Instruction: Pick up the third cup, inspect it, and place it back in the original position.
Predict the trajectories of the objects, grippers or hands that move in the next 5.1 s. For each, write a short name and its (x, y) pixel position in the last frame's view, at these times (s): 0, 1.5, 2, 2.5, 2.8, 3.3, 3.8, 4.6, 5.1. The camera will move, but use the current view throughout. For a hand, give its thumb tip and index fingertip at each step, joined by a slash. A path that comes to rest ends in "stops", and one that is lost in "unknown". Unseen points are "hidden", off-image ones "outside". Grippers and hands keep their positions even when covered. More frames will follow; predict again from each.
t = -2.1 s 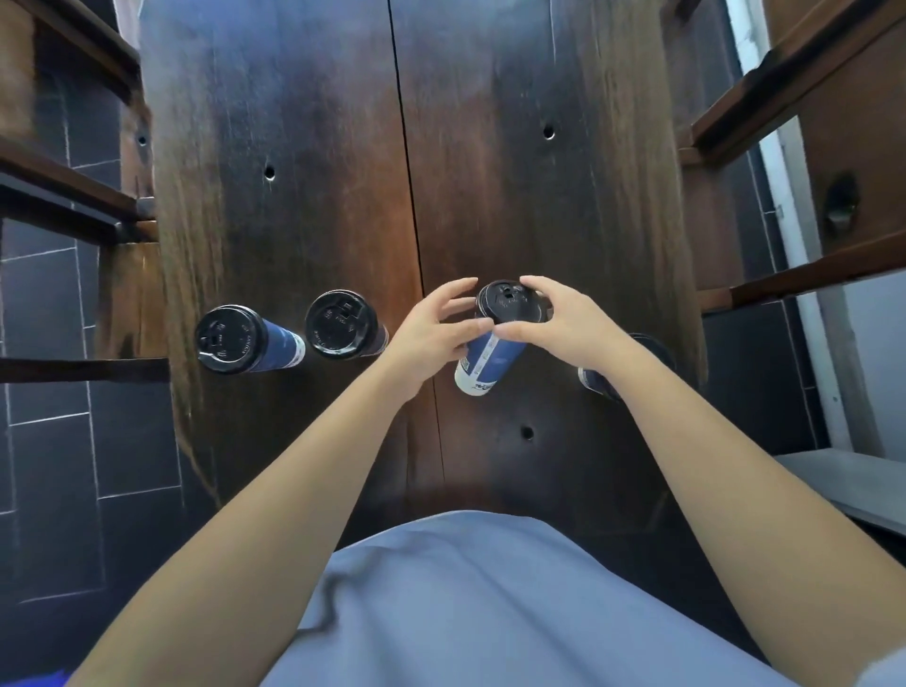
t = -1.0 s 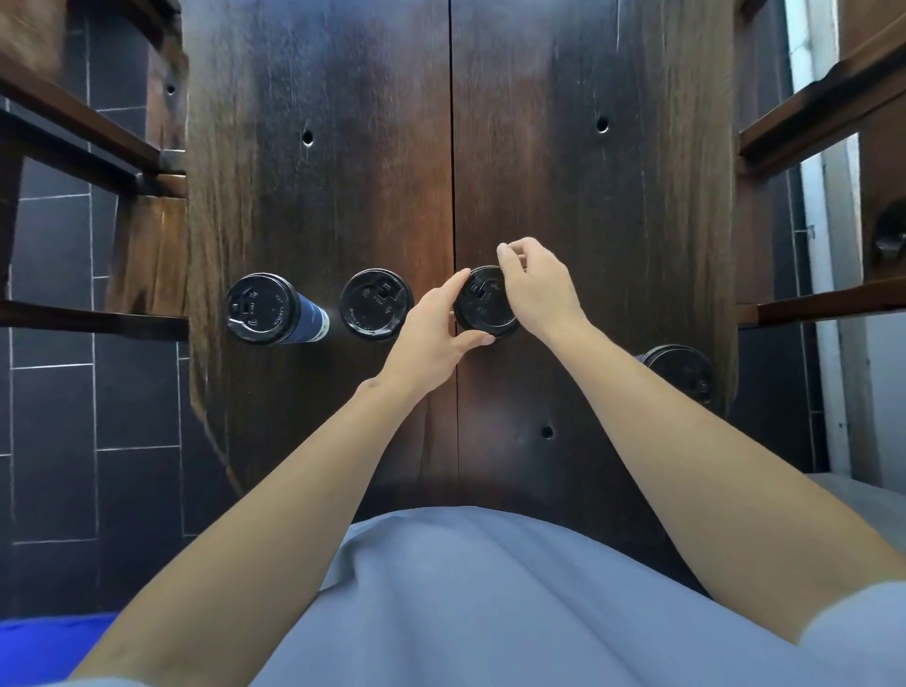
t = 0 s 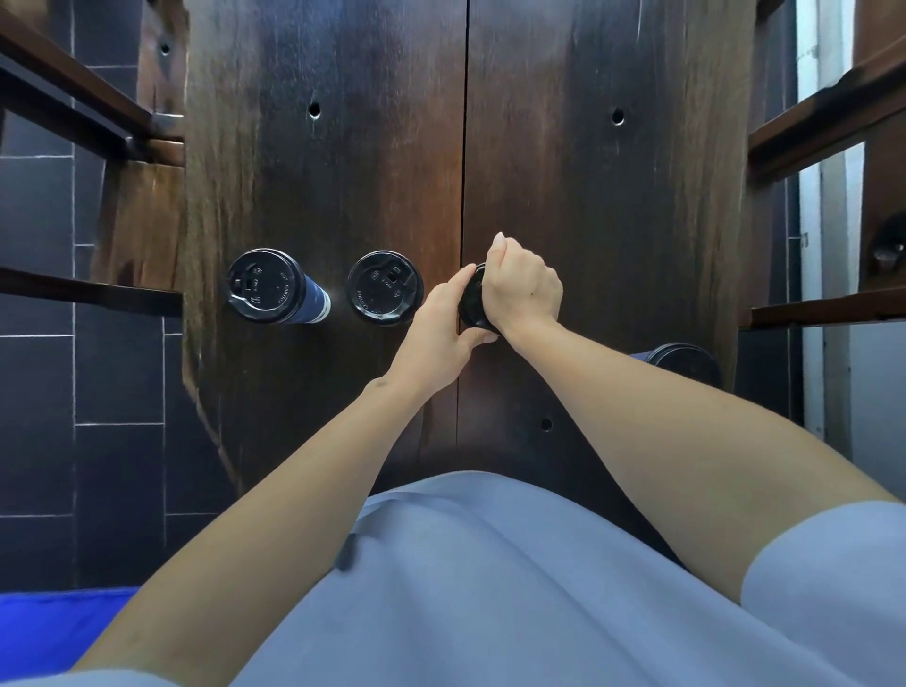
blue paper cup with black lid: (477, 296) (500, 530) (604, 536) (726, 601) (692, 546) (659, 571) (640, 624) (642, 623) (663, 603)
left hand: (490, 331)/(473, 267) (454, 534)/(516, 471) outside/(411, 424) outside/(546, 515) (488, 654)/(495, 430) (471, 666)/(475, 469) outside/(449, 560) outside/(432, 506) outside/(427, 469)
right hand: (507, 234)/(500, 267) (477, 489)/(459, 404) (764, 557)/(779, 391) outside (866, 600)/outside (827, 636)/outside (780, 668)/(864, 492) (799, 681)/(861, 495) (803, 650)/(902, 463)

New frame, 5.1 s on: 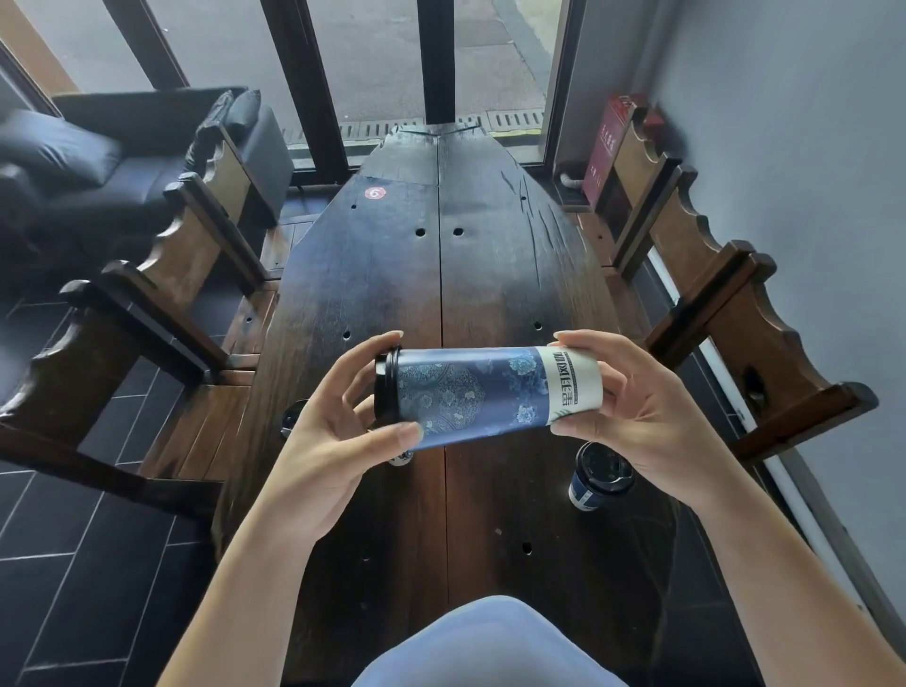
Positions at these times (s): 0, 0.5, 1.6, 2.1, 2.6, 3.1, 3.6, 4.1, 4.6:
blue paper cup with black lid: (486, 392) (486, 382) (483, 389) (480, 390) (479, 392) (482, 398) (467, 381) (489, 385) (481, 396)
left hand: (416, 436)/(401, 337) (416, 430)/(403, 337) (406, 422)/(399, 344) (410, 425)/(404, 346) (411, 417)/(408, 341) (416, 426)/(405, 335) (427, 352)/(416, 293) (471, 340)/(459, 304) (480, 389)/(461, 330)
right hand: (561, 431)/(558, 346) (555, 422)/(552, 340) (558, 427)/(554, 345) (555, 425)/(548, 348) (555, 421)/(544, 354) (557, 418)/(546, 364) (501, 471)/(493, 390) (477, 494)/(483, 401) (515, 359)/(517, 299)

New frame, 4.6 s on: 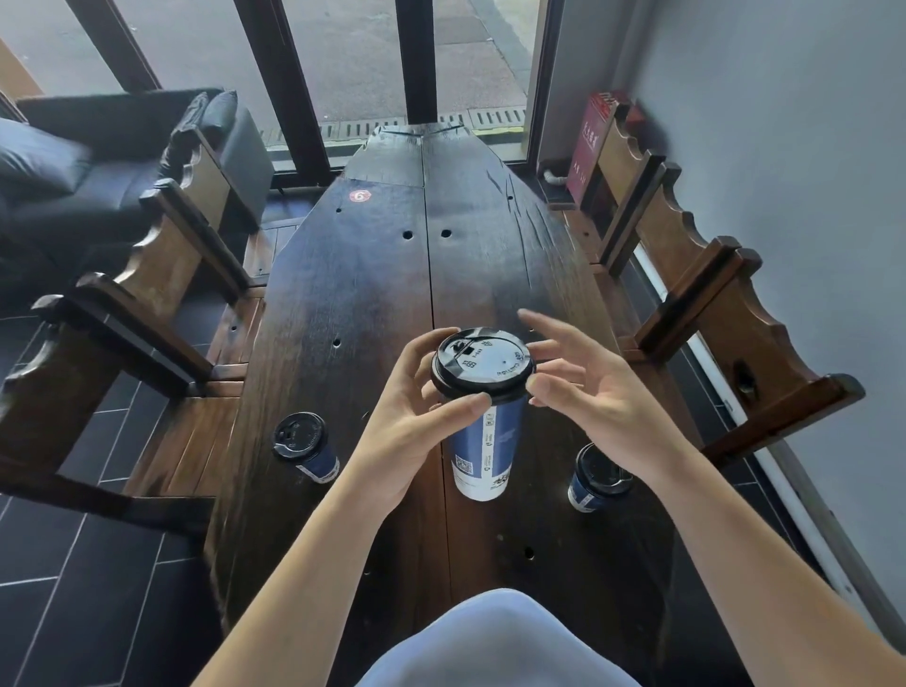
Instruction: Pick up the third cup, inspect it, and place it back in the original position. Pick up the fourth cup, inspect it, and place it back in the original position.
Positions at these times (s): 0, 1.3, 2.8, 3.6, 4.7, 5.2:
blue paper cup with black lid: (484, 411) (478, 435) (459, 419) stops
blue paper cup with black lid: (599, 477) (599, 477) (603, 471) (543, 411) (530, 434) (535, 425)
left hand: (485, 406)/(462, 343) (475, 404)/(463, 395) (560, 462)/(551, 422) (555, 425)/(528, 389) (543, 443)/(528, 403) (542, 442)/(521, 404)
right hand: (522, 376)/(519, 311) (483, 407)/(487, 391) (603, 488)/(600, 432) (552, 405)/(548, 383) (539, 383)/(538, 407) (543, 388)/(536, 401)

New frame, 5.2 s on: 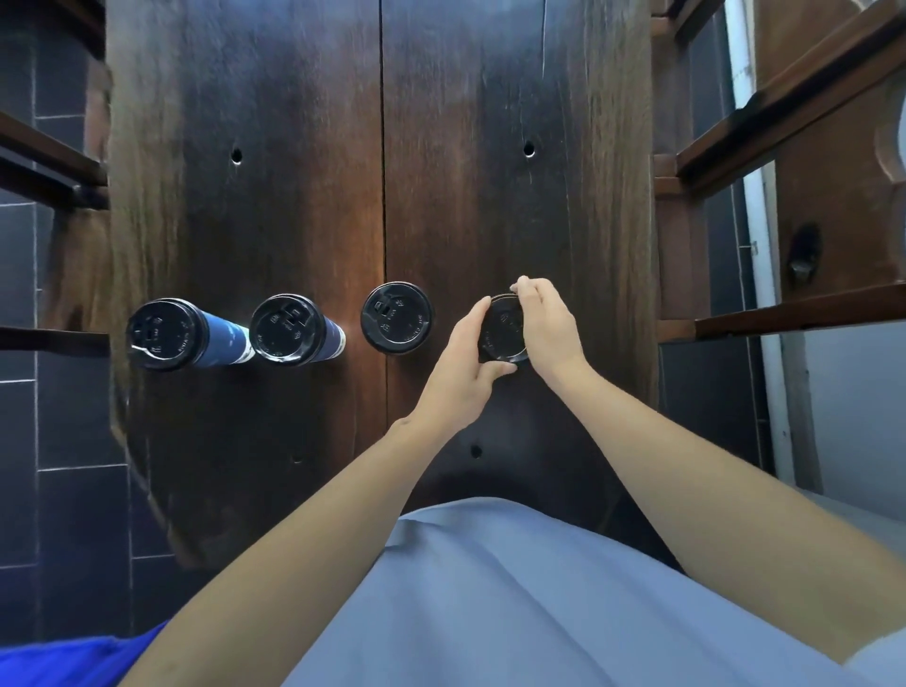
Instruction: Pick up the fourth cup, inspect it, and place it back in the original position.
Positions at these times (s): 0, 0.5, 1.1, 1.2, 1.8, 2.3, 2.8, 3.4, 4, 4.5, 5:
blue paper cup with black lid: (504, 327) (556, 399) (563, 479) (587, 509) outside outside outside outside outside outside outside
left hand: (505, 364)/(487, 304) (528, 372)/(498, 343) (490, 494)/(490, 380) (477, 515)/(468, 390) (368, 686)/(356, 513) outside/(213, 656) outside/(303, 665) outside/(421, 562) outside/(378, 562) outside/(351, 629) outside/(352, 652)
right hand: (522, 284)/(511, 297) (511, 422)/(529, 317) (583, 501)/(575, 386) (652, 520)/(645, 390) outside/(647, 535) outside/(605, 627) outside/(691, 602) (704, 684)/(821, 588) (696, 676)/(767, 572) outside/(783, 630) outside/(794, 645)

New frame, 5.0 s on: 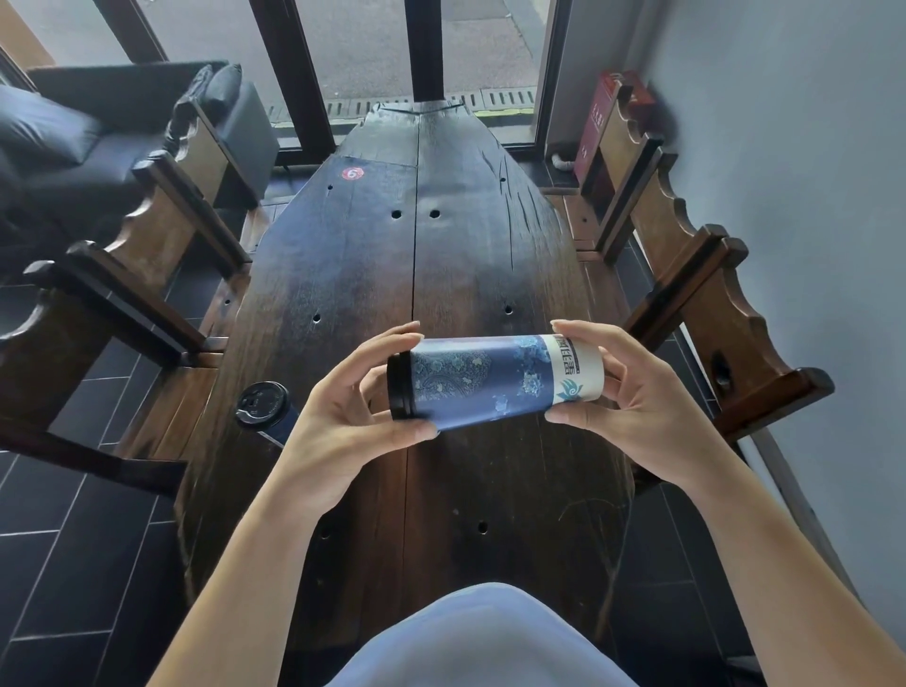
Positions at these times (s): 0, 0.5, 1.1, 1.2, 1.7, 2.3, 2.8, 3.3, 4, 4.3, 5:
blue paper cup with black lid: (493, 380) (494, 378) (495, 380) (497, 379) (499, 371) (501, 369) (494, 372) (504, 381) (511, 393) (507, 390) (505, 383)
left hand: (430, 431)/(422, 338) (430, 425)/(423, 338) (431, 415)/(424, 332) (432, 418)/(426, 331) (436, 409)/(427, 324) (430, 398)/(420, 320) (418, 368)/(416, 302) (493, 330)/(470, 288) (509, 357)/(494, 321) (521, 379)/(499, 332) (509, 399)/(492, 359)
right hand: (557, 420)/(557, 328) (561, 417)/(557, 327) (564, 413)/(557, 328) (565, 412)/(558, 329) (568, 406)/(565, 327) (571, 393)/(564, 326) (559, 414)/(552, 346) (499, 468)/(502, 387) (545, 330)/(530, 297) (516, 362)/(514, 328) (515, 393)/(509, 355)

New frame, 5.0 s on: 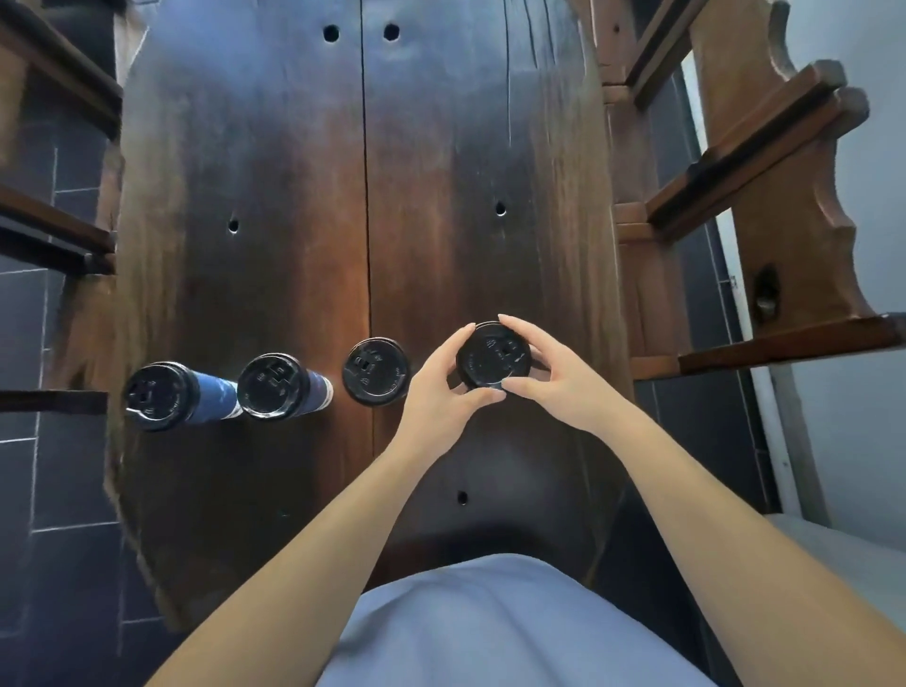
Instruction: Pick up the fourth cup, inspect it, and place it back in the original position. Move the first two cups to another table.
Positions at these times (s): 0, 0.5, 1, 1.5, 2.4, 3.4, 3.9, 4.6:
blue paper cup with black lid: (178, 395) (178, 395) (178, 395) (178, 395) (174, 371) (150, 388) (37, 513) outside
blue paper cup with black lid: (282, 388) (282, 388) (282, 388) (282, 388) (275, 374) (197, 377) (91, 502) outside
left hand: (497, 393)/(476, 330) (490, 391)/(471, 336) (453, 456)/(436, 396) (198, 546)/(151, 496) (158, 405)/(146, 365) (127, 371)/(97, 325) outside outside
right hand: (506, 383)/(499, 323) (498, 384)/(493, 328) (505, 385)/(526, 332) (311, 517)/(313, 458) (279, 413)/(271, 360) (184, 371)/(203, 303) (63, 486)/(67, 404) outside

